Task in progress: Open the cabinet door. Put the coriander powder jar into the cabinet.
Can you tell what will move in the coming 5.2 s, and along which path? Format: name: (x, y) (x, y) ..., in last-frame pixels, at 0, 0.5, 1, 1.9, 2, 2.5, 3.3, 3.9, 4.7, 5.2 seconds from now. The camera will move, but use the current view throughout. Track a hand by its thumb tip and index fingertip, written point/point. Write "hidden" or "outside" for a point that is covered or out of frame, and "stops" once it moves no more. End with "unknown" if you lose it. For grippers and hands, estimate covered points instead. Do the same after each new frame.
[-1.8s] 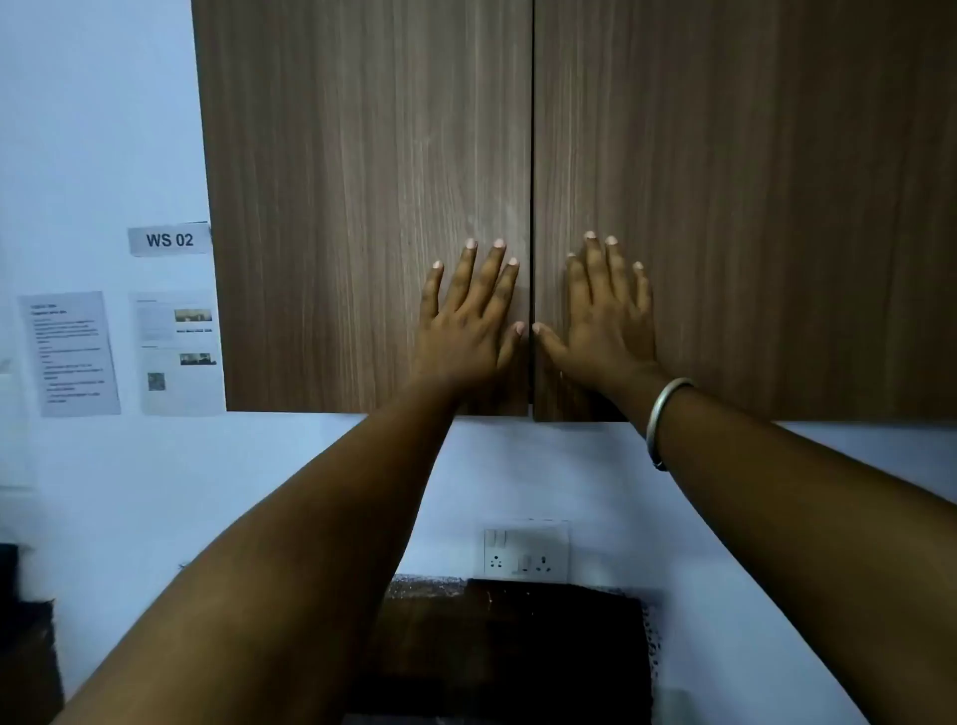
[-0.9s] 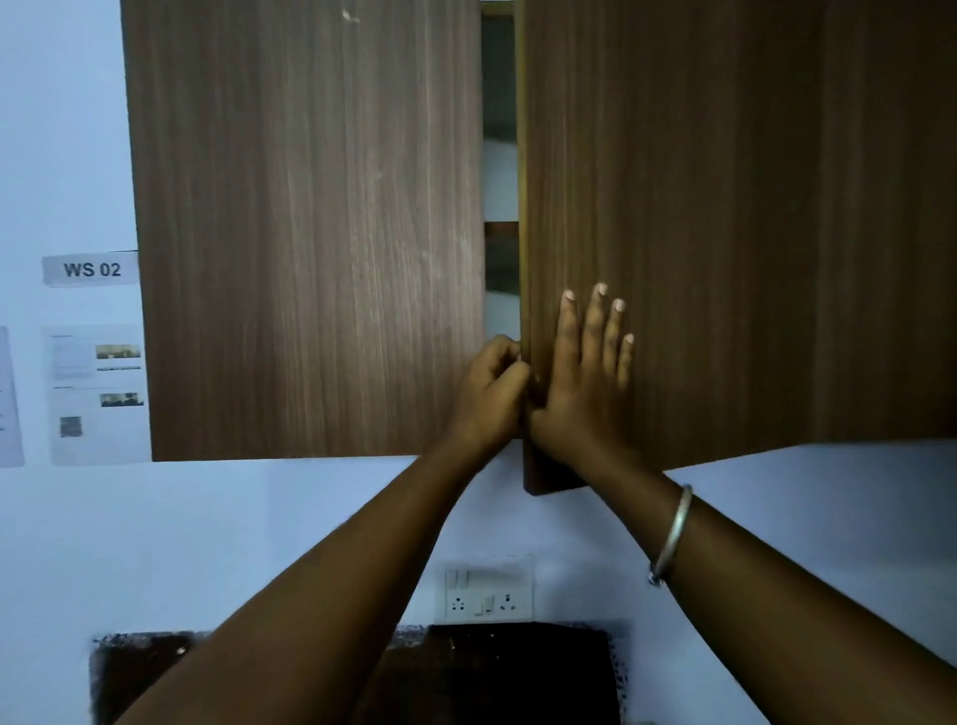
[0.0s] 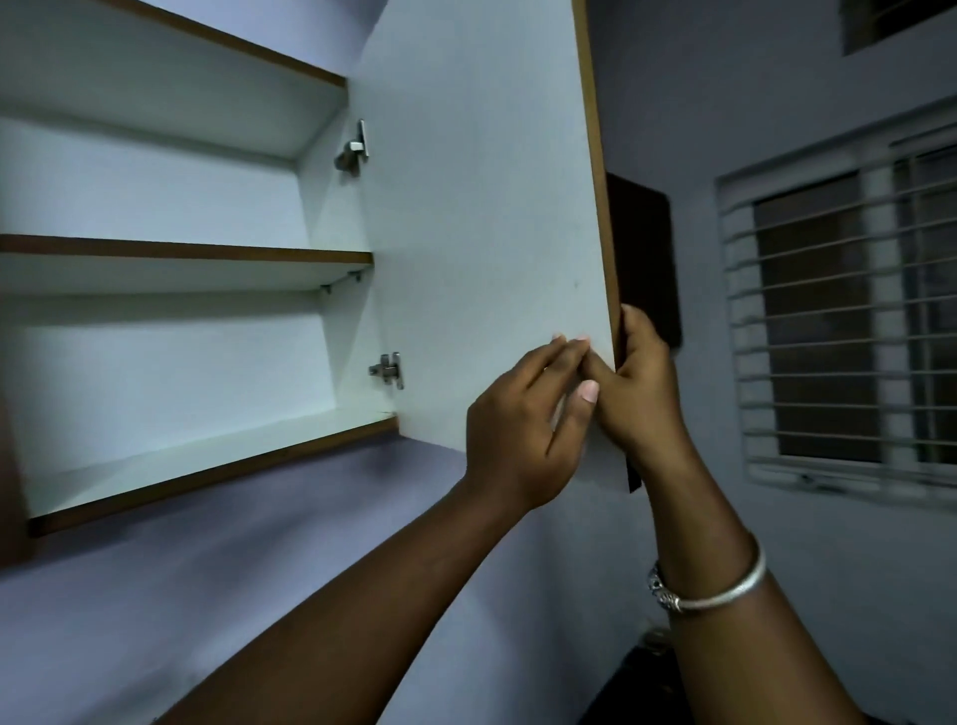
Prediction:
right wooden cabinet door: (493, 232) (502, 246) (427, 288) hidden hidden hidden hidden hidden hidden hidden
left wooden cabinet door: (9, 486) (9, 486) (9, 486) outside hidden hidden hidden hidden hidden hidden
left hand: (583, 378)/(579, 339) (629, 398)/(612, 336) (321, 409)/(306, 349) outside outside unknown
right hand: (577, 338)/(587, 308) (617, 341)/(656, 308) (298, 331)/(286, 335) outside outside unknown

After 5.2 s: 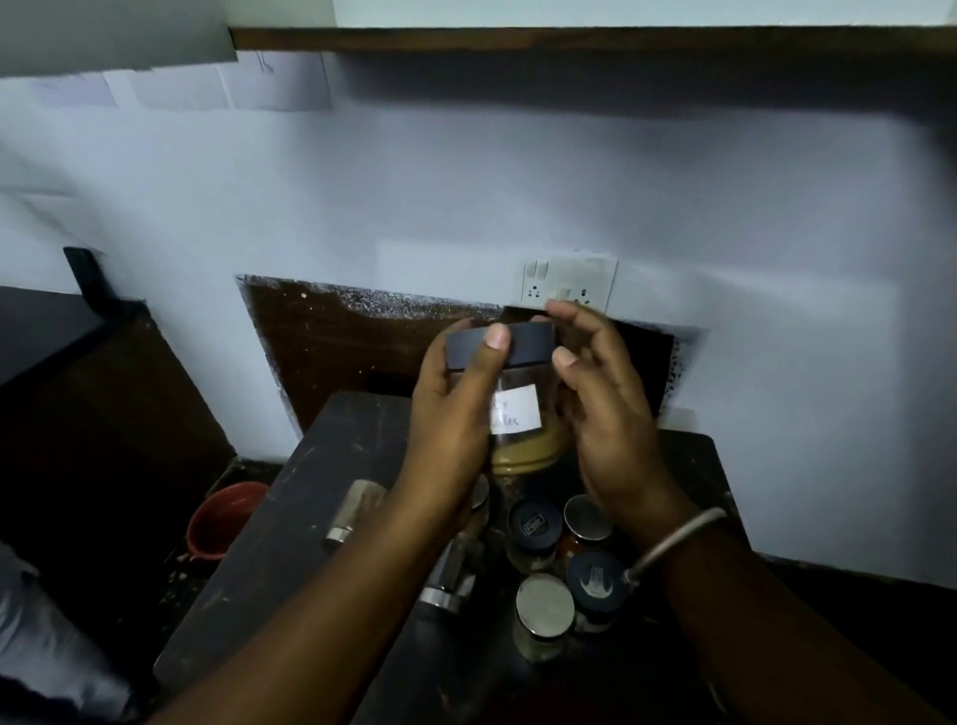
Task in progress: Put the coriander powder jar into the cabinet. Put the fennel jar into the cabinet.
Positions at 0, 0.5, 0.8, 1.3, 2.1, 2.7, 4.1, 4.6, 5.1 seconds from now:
coriander powder jar with gray lid: (508, 398) (607, 341) (617, 329) (568, 116) outside outside hidden hidden hidden
fennel jar with steel lid: (543, 616) (543, 616) (543, 616) hidden hidden hidden (529, 623) (526, 469) (561, 415)
left hand: (507, 329)/(499, 331) (511, 268)/(555, 268) (531, 251)/(574, 257) (512, 86)/(544, 88) (372, 14)/(368, 30) (373, 10)/(374, 23) (473, 578)/(485, 579) (485, 388)/(551, 401) (501, 342)/(535, 305)
right hand: (551, 358)/(544, 310) (677, 276)/(655, 207) (678, 266)/(660, 199) (589, 127)/(610, 45) outside outside (532, 632)/(524, 591) (530, 455)/(532, 380) (608, 350)/(586, 312)

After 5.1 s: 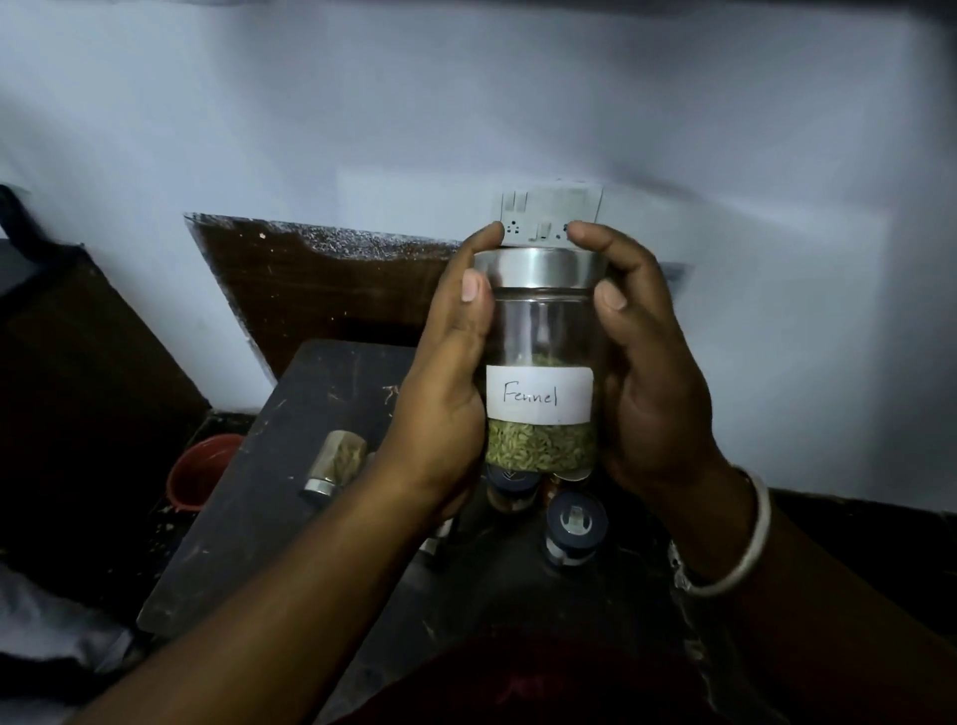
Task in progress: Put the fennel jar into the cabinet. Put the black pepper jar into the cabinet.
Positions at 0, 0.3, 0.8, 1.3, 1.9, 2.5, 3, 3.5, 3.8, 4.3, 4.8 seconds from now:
fennel jar with steel lid: (540, 360) (541, 367) (538, 365) (507, 256) outside outside outside outside stops
black pepper jar with gray lid: (574, 529) (574, 529) (574, 529) hidden hidden hidden hidden hidden hidden (566, 531) (555, 533)
left hand: (471, 276)/(510, 231) (475, 279)/(535, 256) (471, 277)/(535, 261) (437, 110)/(488, 74) outside outside outside outside (402, 64)/(425, 52) (512, 542)/(527, 509) (530, 550)/(531, 496)
right hand: (595, 283)/(570, 239) (602, 303)/(590, 234) (600, 301)/(583, 233) (494, 202)/(555, 41) outside outside outside outside (415, 78)/(410, 78) (551, 555)/(562, 494) (532, 532)/(548, 494)

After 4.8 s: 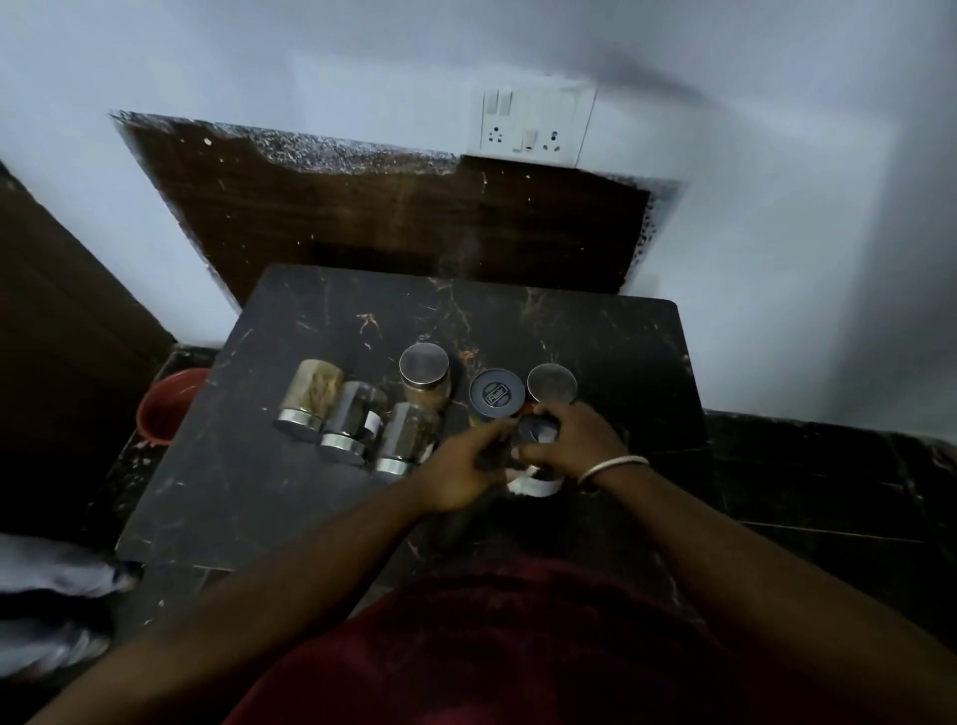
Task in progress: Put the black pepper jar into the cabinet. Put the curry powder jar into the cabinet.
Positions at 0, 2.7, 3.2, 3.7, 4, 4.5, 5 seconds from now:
black pepper jar with gray lid: (535, 456) hidden outside outside outside outside outside

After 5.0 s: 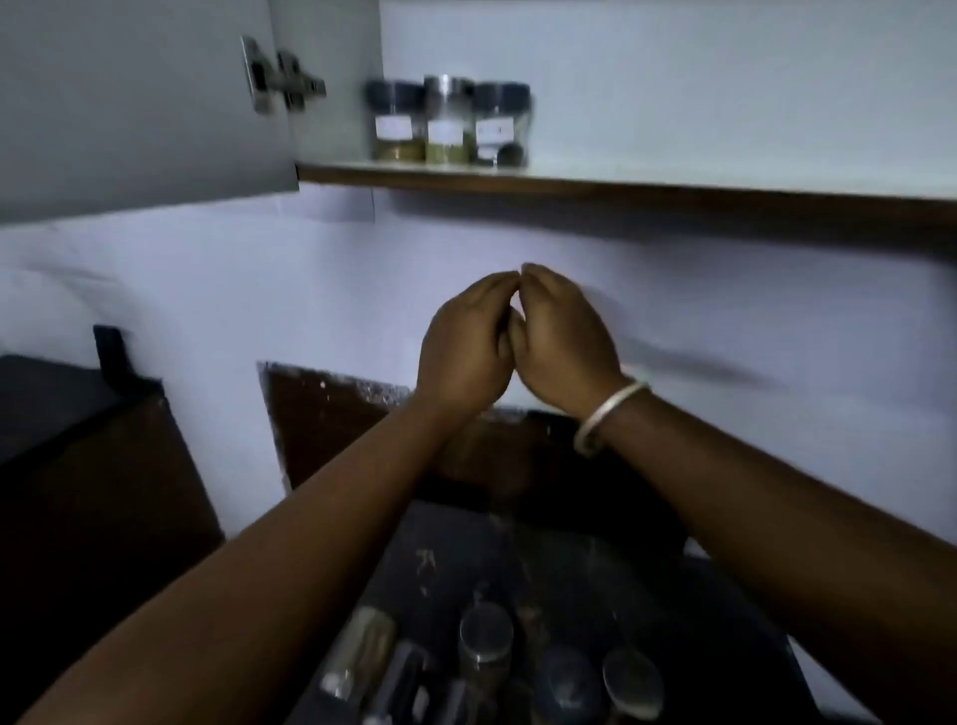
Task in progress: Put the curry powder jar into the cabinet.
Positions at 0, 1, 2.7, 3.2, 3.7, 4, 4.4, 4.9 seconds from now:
garam masala (curry powder) jar with gray lid: (565, 688) outside (741, 641) (745, 600) (750, 554) (709, 301) (637, 43) (565, 101)
left hand: (500, 328)/(520, 285) outside/(531, 673) (574, 466)/(675, 521) unknown
right hand: (517, 319)/(523, 290) outside/(544, 647) (770, 471)/(741, 376) unknown

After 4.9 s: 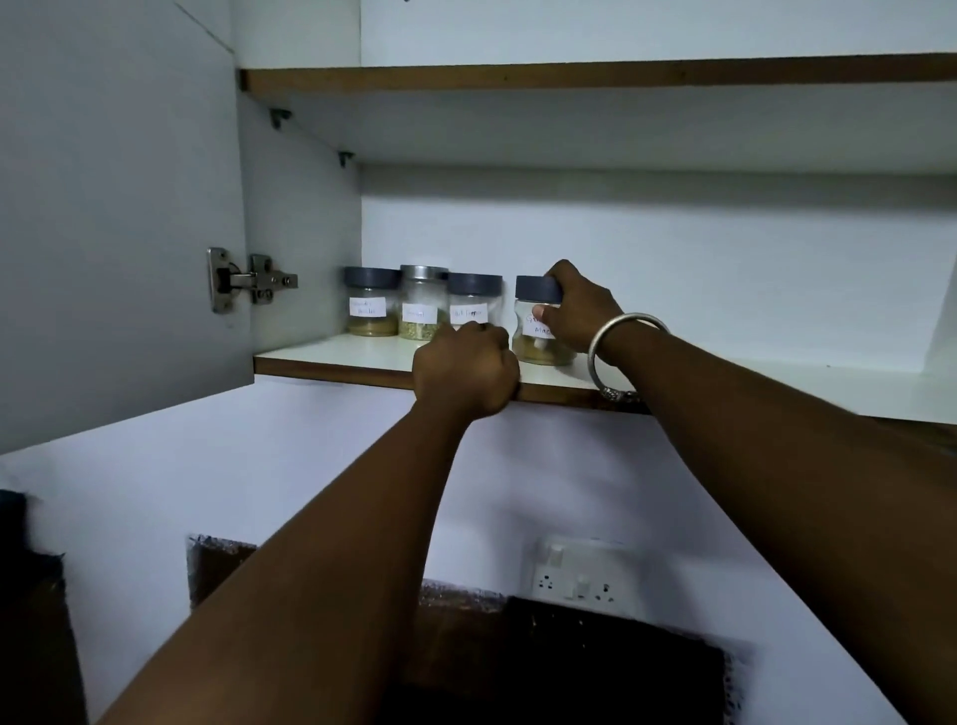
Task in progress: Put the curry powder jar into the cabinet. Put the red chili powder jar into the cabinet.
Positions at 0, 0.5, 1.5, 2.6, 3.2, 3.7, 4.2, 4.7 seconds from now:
garam masala (curry powder) jar with gray lid: (543, 320) (522, 315) (552, 354) hidden hidden hidden hidden hidden
left hand: (502, 344)/(500, 346) (503, 346)/(500, 351) (555, 520)/(562, 478) outside outside outside outside outside
right hand: (539, 310)/(549, 294) (520, 304)/(527, 288) (556, 585)/(572, 479) outside outside outside outside outside

